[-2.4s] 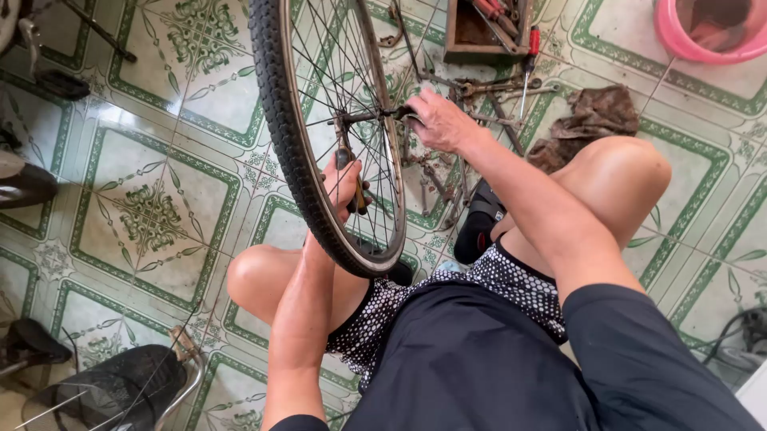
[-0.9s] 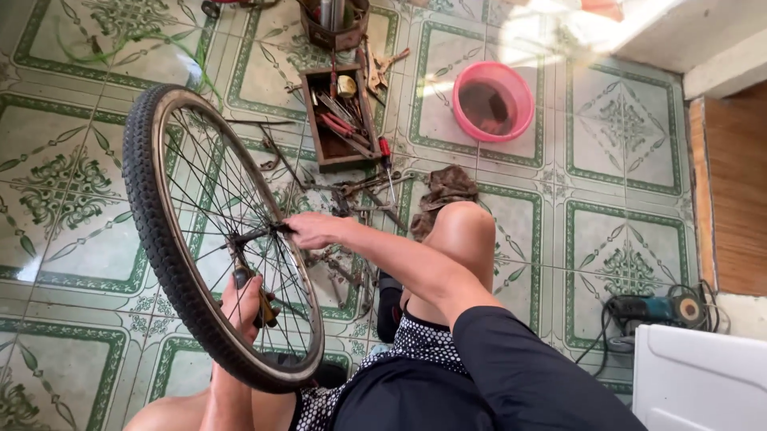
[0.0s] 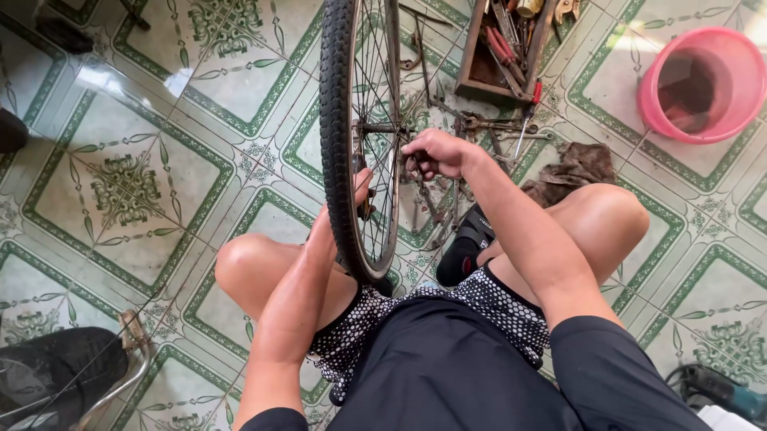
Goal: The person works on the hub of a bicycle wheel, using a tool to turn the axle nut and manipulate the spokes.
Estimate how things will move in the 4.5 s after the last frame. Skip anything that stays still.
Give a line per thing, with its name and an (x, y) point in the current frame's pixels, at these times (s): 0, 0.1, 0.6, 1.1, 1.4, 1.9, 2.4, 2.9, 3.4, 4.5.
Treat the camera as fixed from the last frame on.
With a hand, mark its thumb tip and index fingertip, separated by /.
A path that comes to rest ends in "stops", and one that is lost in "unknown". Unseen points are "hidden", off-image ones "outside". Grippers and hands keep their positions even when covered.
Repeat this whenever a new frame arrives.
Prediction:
small dark wrench: (413, 153) (416, 154) (431, 141) (435, 136) (426, 125) (415, 108) (407, 111) (407, 125) (403, 152) (406, 170)
left hand: (369, 169)/(370, 178) (369, 168)/(371, 181) (374, 166)/(375, 175) (372, 167)/(372, 182) (369, 166)/(371, 172) (368, 167)/(370, 176) (371, 172)/(367, 169) (370, 172)/(364, 166) (367, 171)/(363, 170) (365, 184)/(361, 183)
right hand: (405, 148)/(408, 160) (404, 149)/(410, 160) (424, 152)/(432, 148) (432, 149)/(431, 136) (432, 135)/(426, 124) (433, 111)/(411, 100) (419, 113)/(410, 107) (416, 132)/(415, 129) (407, 157)/(414, 161) (398, 173)/(404, 181)

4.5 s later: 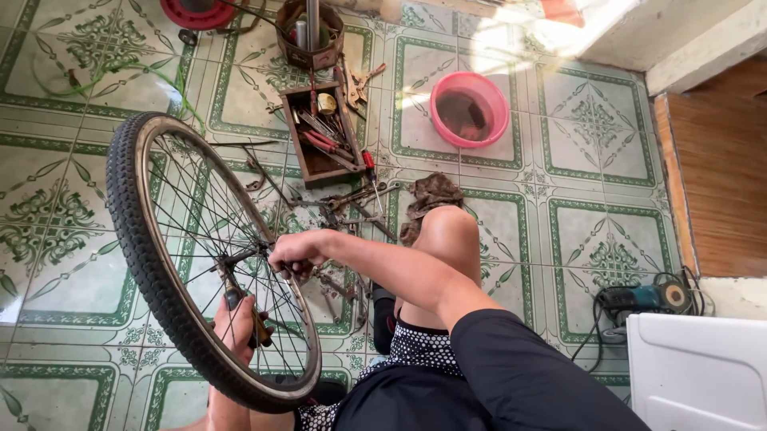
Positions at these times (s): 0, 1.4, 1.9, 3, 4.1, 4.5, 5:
bicycle wheel with black tire: (222, 260) (220, 252) (220, 253) (218, 251) (224, 243) stops
locking pliers: (241, 303) (239, 293) (238, 291) (236, 286) (243, 283) (257, 300) (253, 299)
small dark wrench: (282, 263) (274, 211) (260, 213) (269, 232) (280, 244) (280, 243) (281, 214)
left hand: (251, 296)/(247, 297) (249, 284)/(244, 284) (247, 282)/(243, 280) (247, 279)/(244, 278) (248, 274)/(254, 282) (247, 275)/(254, 281) (243, 273)/(249, 277)
right hand: (276, 270)/(284, 274) (284, 210)/(268, 209) (270, 205)/(255, 209) (289, 241)/(283, 232) (274, 249)/(280, 249) (275, 250)/(280, 249) (287, 219)/(285, 215)

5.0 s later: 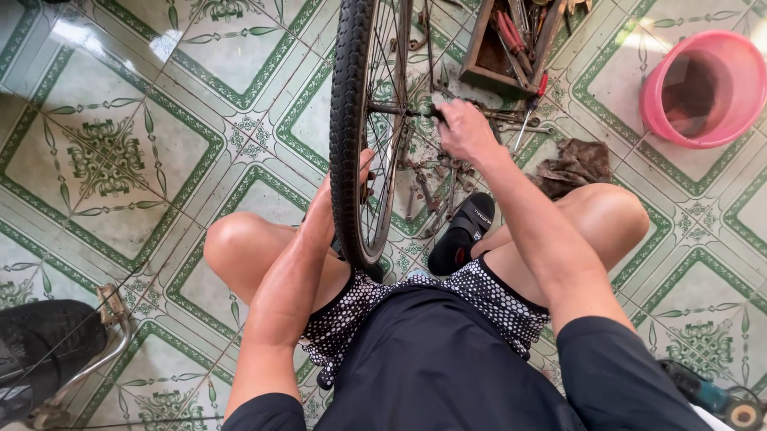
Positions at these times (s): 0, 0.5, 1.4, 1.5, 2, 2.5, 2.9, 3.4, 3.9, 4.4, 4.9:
locking pliers: (364, 177) (356, 158) (354, 159) (352, 155) (360, 162) (355, 162) stops
small dark wrench: (434, 113) (417, 103) (410, 121) (408, 133) (420, 149) (412, 162) (428, 107) (419, 96) (410, 111) (406, 130) (404, 138)
left hand: (372, 148)/(371, 154) (367, 156)/(358, 148) (367, 156)/(357, 144) (365, 154)/(354, 142) (369, 157)/(369, 166) (368, 157)/(366, 169) (366, 155)/(364, 167) (368, 155)/(367, 168) (368, 159)/(363, 165) (364, 158)/(356, 148) (366, 160)/(356, 151)
right hand: (437, 121)/(436, 116) (429, 109)/(414, 95) (411, 134)/(405, 119) (409, 142)/(412, 136) (410, 150)/(413, 154) (407, 174)/(408, 175) (441, 110)/(432, 100) (433, 92)/(416, 85) (428, 113)/(419, 109) (409, 140)/(399, 135) (402, 156)/(406, 160)

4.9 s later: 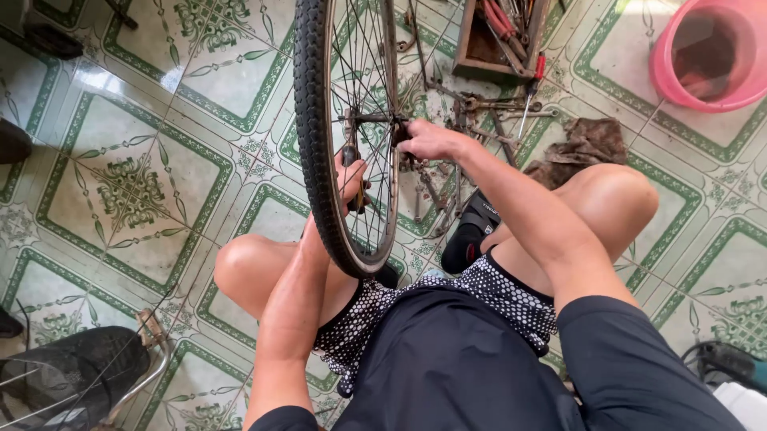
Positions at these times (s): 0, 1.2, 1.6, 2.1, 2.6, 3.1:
bicycle wheel with black tire: (354, 117) (359, 113) (352, 115) (363, 122) (373, 119) (370, 114)
locking pliers: (352, 164) (356, 165) (342, 179) (312, 216) (317, 220) (309, 225)
small dark wrench: (401, 134) (400, 141) (401, 129) (374, 128) (376, 139) (399, 135)
left hand: (364, 161)/(355, 154) (358, 150)/(359, 160) (343, 167)/(345, 172) (310, 209)/(316, 210) (307, 216)/(309, 214) (288, 226)/(294, 232)
right hand: (401, 153)/(407, 156) (386, 144)/(390, 161) (385, 132)/(391, 147) (372, 137)/(380, 140) (373, 147)/(381, 149) (391, 139)/(400, 135)

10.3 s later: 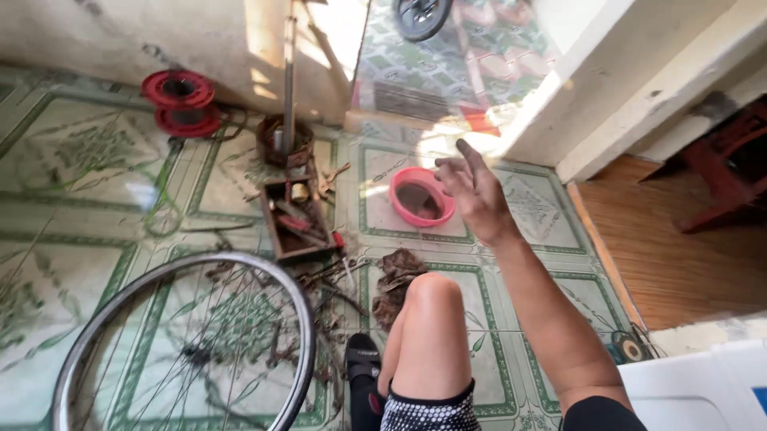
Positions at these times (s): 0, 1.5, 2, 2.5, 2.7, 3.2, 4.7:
bicycle wheel with black tire: (192, 354) (208, 339) (108, 244) (189, 288) (222, 280) (224, 275) (234, 267)
locking pliers: hidden hidden hidden hidden outside (204, 366) (213, 313)
left hand: (24, 237)/(23, 234) outside/(180, 427) unknown
right hand: (445, 174)/(457, 144) outside/(191, 425) (163, 296)/(143, 260) (196, 299)/(193, 271) (232, 285)/(229, 261) (246, 280)/(244, 257) (244, 285)/(242, 255)

